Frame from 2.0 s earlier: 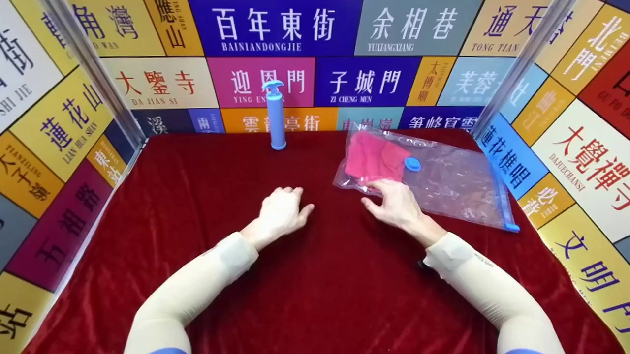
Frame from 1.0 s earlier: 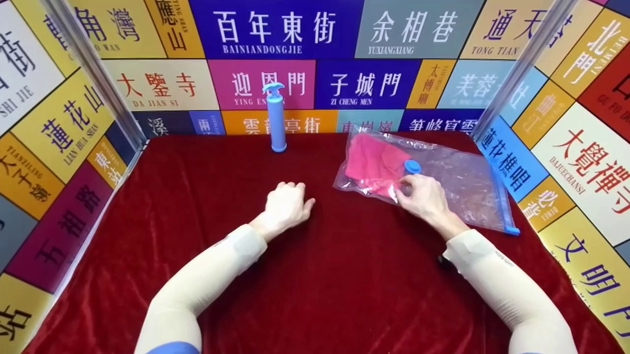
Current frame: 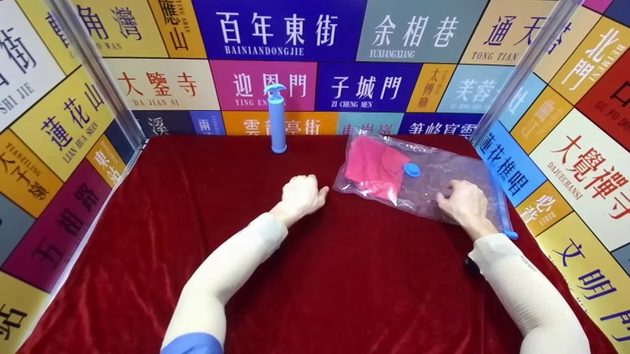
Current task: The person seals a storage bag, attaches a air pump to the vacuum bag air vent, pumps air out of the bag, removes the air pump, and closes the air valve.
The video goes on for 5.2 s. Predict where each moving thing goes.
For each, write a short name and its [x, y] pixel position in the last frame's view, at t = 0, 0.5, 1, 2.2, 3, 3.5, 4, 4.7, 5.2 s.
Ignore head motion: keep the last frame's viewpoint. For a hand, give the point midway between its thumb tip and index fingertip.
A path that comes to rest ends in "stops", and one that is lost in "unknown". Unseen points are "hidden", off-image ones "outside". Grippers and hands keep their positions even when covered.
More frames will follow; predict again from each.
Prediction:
clear vacuum storage bag with pink cloth: [424, 181] [424, 181] [424, 181] [420, 180] [411, 181] [401, 180] [392, 183] [381, 188] [374, 191]
left hand: [325, 184] [337, 181] [342, 179] [344, 180] [337, 186] [329, 192] [320, 201] [310, 213] [304, 218]
right hand: [449, 186] [472, 191] [487, 192] [501, 200] [492, 197] [482, 193] [472, 184] [463, 182] [457, 184]

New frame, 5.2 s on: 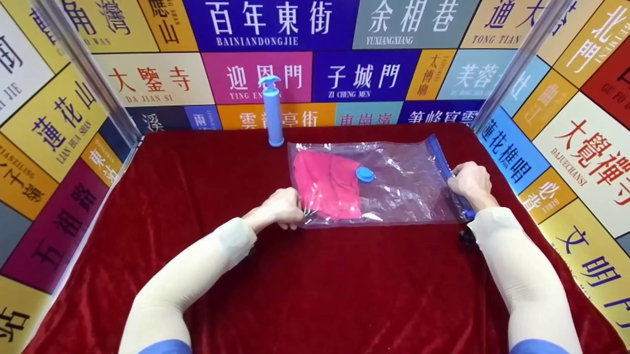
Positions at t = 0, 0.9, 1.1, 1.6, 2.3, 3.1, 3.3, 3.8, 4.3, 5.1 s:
clear vacuum storage bag with pink cloth: [374, 183] [360, 186] [355, 187] [346, 188] [327, 189] [312, 188] [308, 187] [300, 187] [297, 188] [297, 190]
left hand: [304, 212] [286, 217] [279, 217] [268, 218] [244, 220] [225, 218] [219, 218] [210, 216] [211, 206] [278, 198]
right hand: [458, 173] [442, 178] [439, 182] [429, 186] [412, 190] [397, 192] [394, 192] [387, 193] [384, 195] [383, 195]

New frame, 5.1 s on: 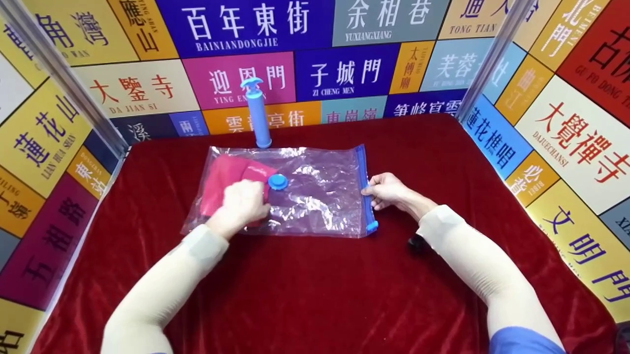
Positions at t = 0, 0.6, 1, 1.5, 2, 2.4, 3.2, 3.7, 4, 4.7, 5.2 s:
left hand: [268, 198] [328, 214] [357, 211] [358, 207] [349, 208] [349, 204] [349, 202] [349, 200] [347, 199] stops
right hand: [372, 189] [371, 184] [370, 182] [368, 180] [368, 186] [370, 177] [354, 188] stops

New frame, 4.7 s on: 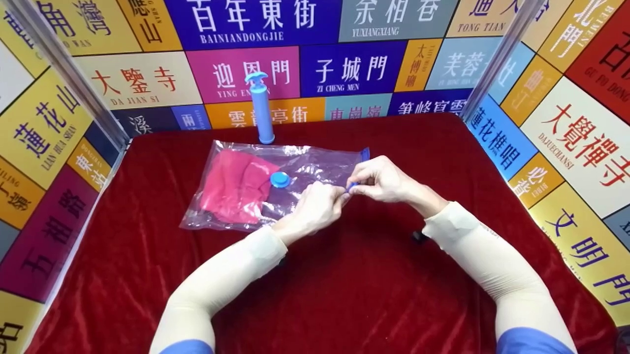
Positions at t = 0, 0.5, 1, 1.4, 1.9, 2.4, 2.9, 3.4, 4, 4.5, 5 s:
right hand: [354, 187] [355, 185] [356, 184] [357, 184] [359, 184] [364, 185] [366, 184] stops

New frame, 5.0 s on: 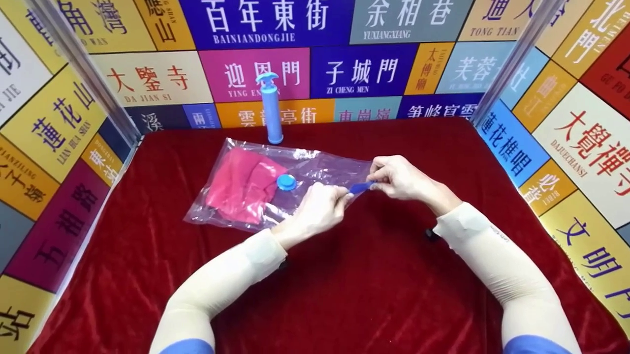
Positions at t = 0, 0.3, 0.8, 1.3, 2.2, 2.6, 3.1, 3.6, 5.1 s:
left hand: [355, 197] [354, 197] [352, 198] [352, 198] [353, 201] [352, 202] [352, 204] [351, 204] [350, 209]
right hand: [373, 182] [374, 181] [373, 179] [375, 178] [377, 176] [377, 175] [378, 173] stops

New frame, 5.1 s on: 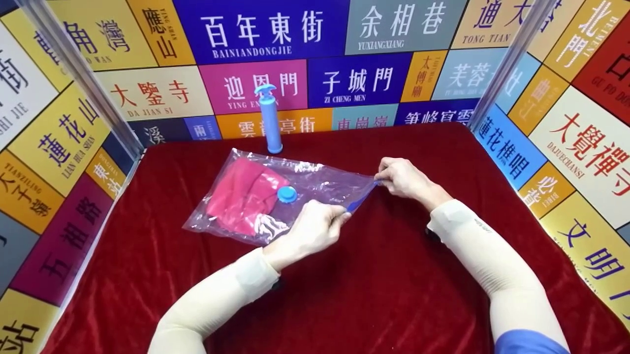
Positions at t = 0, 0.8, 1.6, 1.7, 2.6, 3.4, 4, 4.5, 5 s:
clear vacuum storage bag with pink cloth: [286, 200] [287, 200] [290, 201] [290, 201] [290, 200] [292, 200] [299, 201] stops
left hand: [348, 216] [349, 218] [349, 218] [350, 218] [352, 215] [360, 216] [343, 209] [296, 187] [254, 187]

